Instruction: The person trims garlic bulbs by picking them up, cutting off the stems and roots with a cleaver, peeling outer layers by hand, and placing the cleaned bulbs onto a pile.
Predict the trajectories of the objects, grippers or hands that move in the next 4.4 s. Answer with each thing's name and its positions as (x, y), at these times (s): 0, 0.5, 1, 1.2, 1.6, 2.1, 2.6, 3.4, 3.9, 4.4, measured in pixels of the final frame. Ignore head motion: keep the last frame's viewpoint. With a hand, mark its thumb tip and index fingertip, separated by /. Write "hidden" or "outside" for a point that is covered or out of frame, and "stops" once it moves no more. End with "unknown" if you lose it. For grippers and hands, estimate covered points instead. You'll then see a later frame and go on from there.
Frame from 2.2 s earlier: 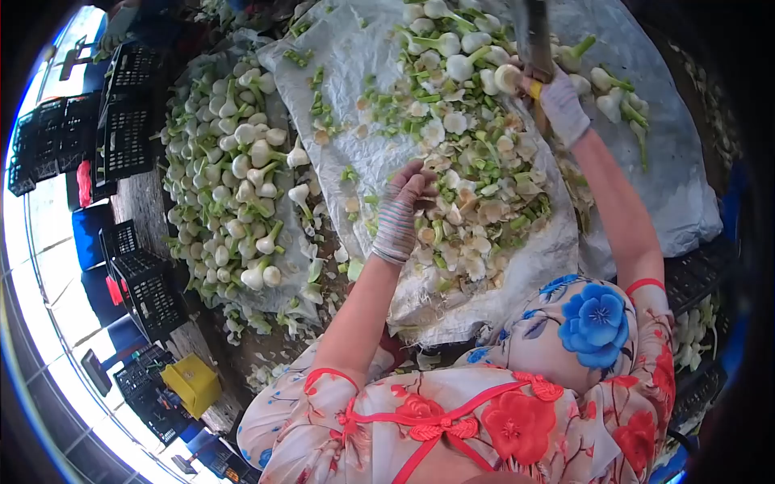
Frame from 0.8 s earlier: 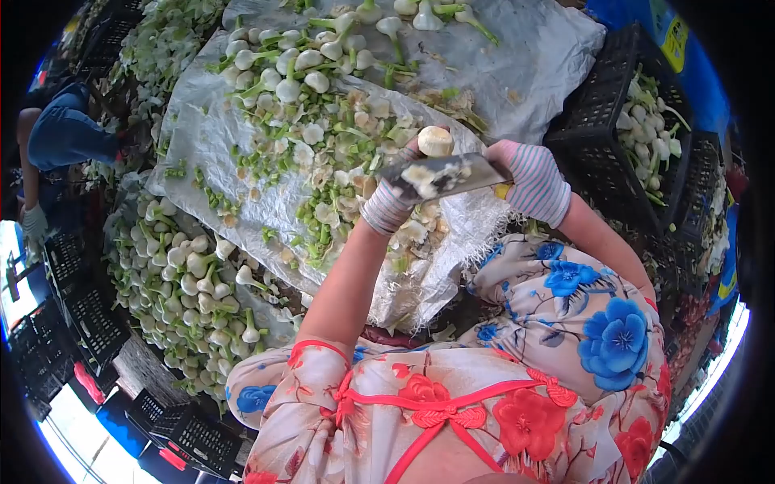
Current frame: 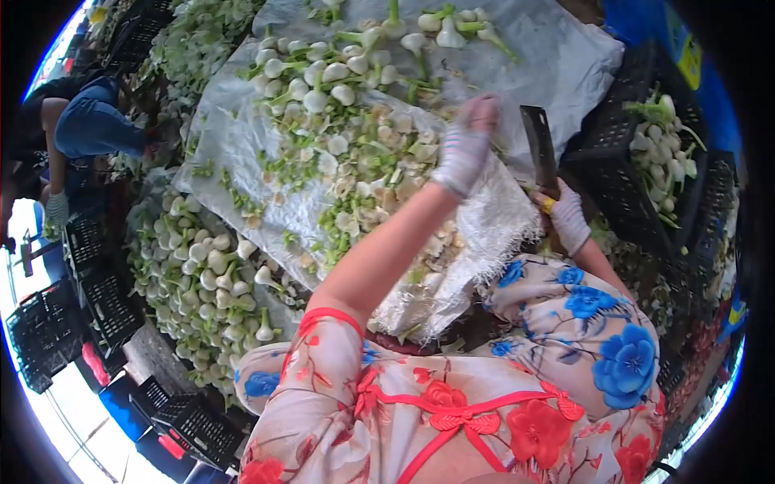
steel cleaver: (540, 151) (554, 165) (529, 134) (475, 111) (401, 129) (384, 210) (430, 127) (442, 123) (434, 122) (410, 112)
garlic bulb with green stem: (389, 75) (372, 90) (353, 107) (387, 143) (370, 186) (369, 179) (371, 189) (212, 250) hidden hidden
garlic bulb with green stem: (343, 94) (343, 94) (343, 94) (343, 94) (343, 94) (343, 94) (343, 94) (343, 94) (349, 105) (410, 171)
left hand: (493, 107)/(488, 98) (397, 87)/(407, 67) (374, 132)/(366, 118) (406, 164)/(410, 146) (408, 193)/(419, 174) (401, 195)/(394, 173) (405, 189)/(389, 170) (205, 242)/(223, 228) (327, 111)/(324, 105) (420, 181)/(412, 152)
right hand: (533, 193)/(537, 183) (549, 203)/(552, 198) (526, 176)/(529, 172) (473, 159)/(468, 151) (410, 180)/(401, 158) (445, 184)/(422, 168) (467, 156)/(459, 144) (470, 144)/(474, 135) (472, 154)/(477, 144) (425, 158)/(421, 151)

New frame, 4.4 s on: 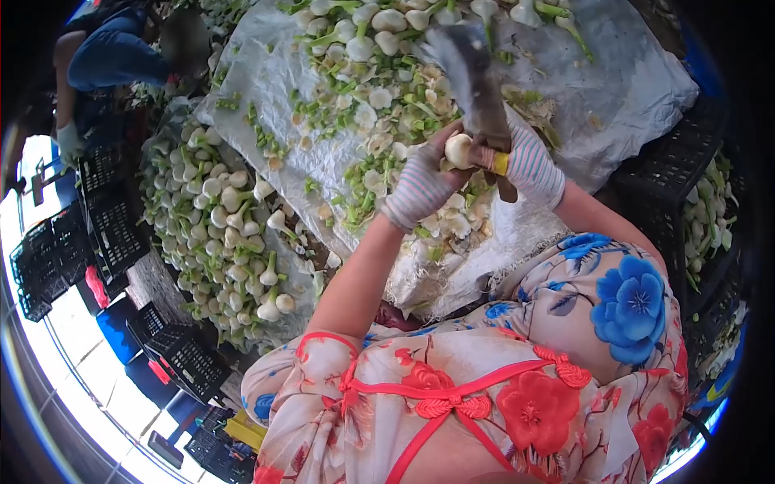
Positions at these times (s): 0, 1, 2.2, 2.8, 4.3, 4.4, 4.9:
steel cleaver: (475, 85) (434, 192) (497, 104) (435, 170) (467, 126) (485, 112) (435, 174)
garlic bulb with green stem: (460, 150) (387, 128) hidden hidden hidden hidden hidden
large white garlic bulb: (360, 48) (360, 48) (364, 65) (434, 130) (452, 162) (435, 147) (392, 144)
left hand: (469, 163)/(466, 129) (397, 115)/(426, 130) (372, 83)/(363, 71) (408, 115)/(436, 118) (465, 172)/(458, 149) (457, 157)/(445, 137) (401, 125)/(432, 135)
right hand: (482, 142)/(477, 130) (489, 182)/(483, 167) (523, 147)/(531, 138) (496, 170)/(482, 147) (505, 150)/(508, 137) (510, 141)/(515, 132) (488, 161)/(481, 138)

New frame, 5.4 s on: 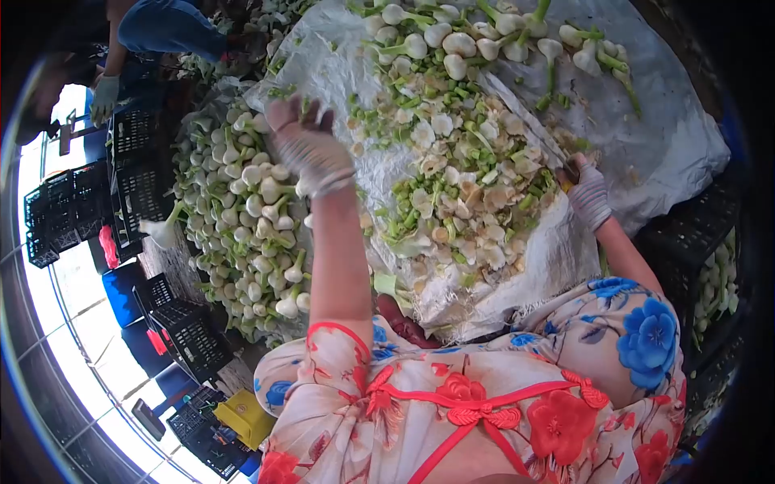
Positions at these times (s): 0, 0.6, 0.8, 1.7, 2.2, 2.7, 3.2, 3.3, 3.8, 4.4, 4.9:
steel cleaver: (533, 127) (565, 159) (538, 130) (539, 143) (512, 181) (494, 223) (518, 167) (514, 169) (493, 185) (559, 155) (583, 180)
garlic bulb with green stem: hidden hidden (394, 90) (489, 186) (484, 183) (440, 145) (458, 164) (438, 162) hidden hidden hidden
left hand: (276, 111)/(286, 97) (392, 76)/(378, 54) (411, 101)/(395, 83) (509, 203)/(495, 175) (508, 195)/(498, 174) (448, 141)/(453, 137) (461, 157)/(462, 159) (448, 158)/(450, 163) (463, 163)/(478, 170) (318, 116)/(312, 111) (474, 212)/(480, 182)
right hand: (561, 172)/(570, 166) (581, 196)/(589, 189) (567, 183)/(576, 176) (565, 187)/(568, 179) (545, 196)/(547, 180) (534, 209)/(535, 191) (553, 182)/(550, 164) (552, 185)/(549, 167) (533, 183)/(529, 166) (572, 186)/(581, 178) (586, 213)/(595, 208)

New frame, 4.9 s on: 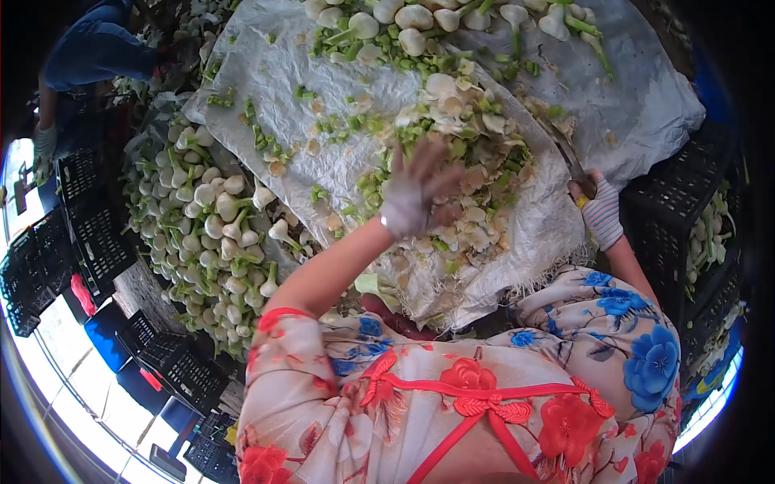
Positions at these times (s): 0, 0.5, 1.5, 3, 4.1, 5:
steel cleaver: (564, 151) (585, 127) outside (467, 80) outside (439, 130)
large white garlic bulb: (553, 23) (553, 23) (553, 23) (553, 23) (551, 38) (405, 88)
left hand: (455, 201)/(458, 168) (398, 166)/(412, 148) (489, 159)/(495, 137) (443, 142)/(433, 121) (185, 226)/(199, 195) (412, 124)/(411, 95)
right hand: (571, 185)/(580, 179) (588, 173)/(602, 165) (595, 27)/(598, 25) (504, 111)/(500, 96) (567, 23)/(578, 15) (514, 97)/(496, 68)

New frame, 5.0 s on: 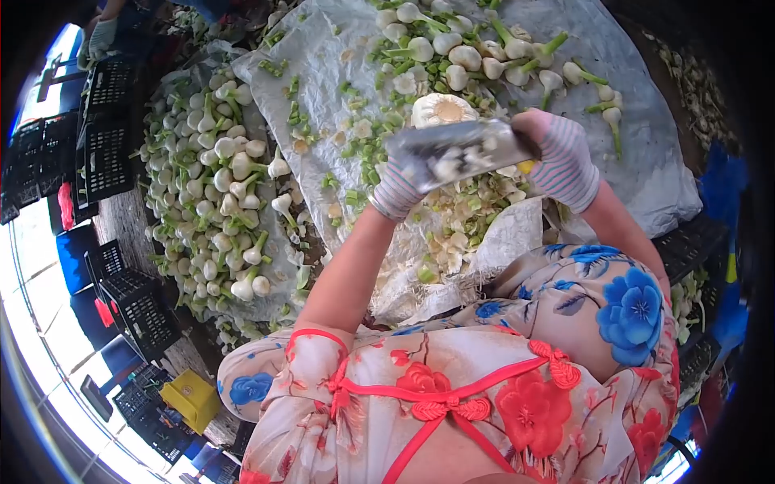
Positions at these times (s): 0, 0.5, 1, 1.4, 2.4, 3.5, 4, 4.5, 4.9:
steel cleaver: (460, 152) (462, 152) (455, 174) (462, 157) (439, 187) (563, 91) (470, 174) (488, 131) (458, 153)
large white garlic bulb: (442, 114) (445, 130) (447, 136) (442, 134) (400, 137) hidden hidden hidden hidden
long-stemmed garlic bulb: (612, 116) (612, 116) (612, 116) (612, 116) (612, 116) (510, 134) (478, 141) (484, 153) (470, 124)
left hand: (442, 142)/(447, 120) (464, 172)/(467, 153) (452, 167)/(475, 156) (467, 173)/(467, 148) (403, 117)/(445, 127) (519, 166)/(506, 120) (469, 158)/(476, 142) (480, 162)/(480, 142) (464, 155)/(457, 127)
right hand: (525, 145)/(518, 119) (516, 158)/(506, 137) (516, 172)/(506, 151) (515, 165)/(506, 147) (495, 165)/(491, 147) (536, 135)/(537, 127) (530, 175)/(518, 151) (521, 157)/(523, 141) (518, 164)/(509, 142)

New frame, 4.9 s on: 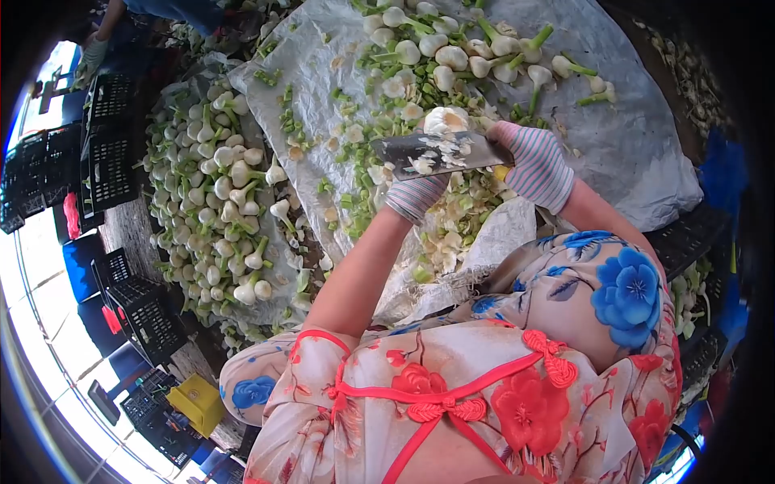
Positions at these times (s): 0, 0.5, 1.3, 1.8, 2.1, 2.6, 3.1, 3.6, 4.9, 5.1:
steel cleaver: (438, 152) (451, 153) (446, 141) (626, 61) (621, 69) (520, 78) (448, 165) (481, 118) (555, 7) (556, 31)
long-stemmed garlic bulb: (446, 122) (441, 132) (396, 140) hidden hidden hidden hidden hidden hidden hidden
garlic bulb with green stem: (596, 85) (596, 85) (596, 85) (596, 85) (596, 87) (459, 130) (444, 138) (407, 111) hidden hidden
garlic bulb with green stem: (562, 65) (562, 65) (562, 65) (562, 65) (562, 65) (562, 65) (562, 65) (562, 65) (533, 49) (513, 44)
left hand: (449, 154)/(440, 127) (443, 157)/(447, 145) (404, 118)/(438, 116) (237, 140)/(264, 121) (402, 118)/(406, 112) (468, 149)/(473, 131) (449, 158)/(447, 137) (426, 124)/(398, 95) (385, 119)/(404, 119) (450, 115)/(473, 123)
right hand: (500, 159)/(489, 138) (500, 161)/(495, 143) (491, 140)/(489, 121) (620, 84)/(629, 85) (608, 92)/(613, 92) (518, 130)/(522, 113) (502, 162)/(493, 141) (506, 150)/(508, 135) (543, 23)/(541, 26) (533, 83)/(533, 72)

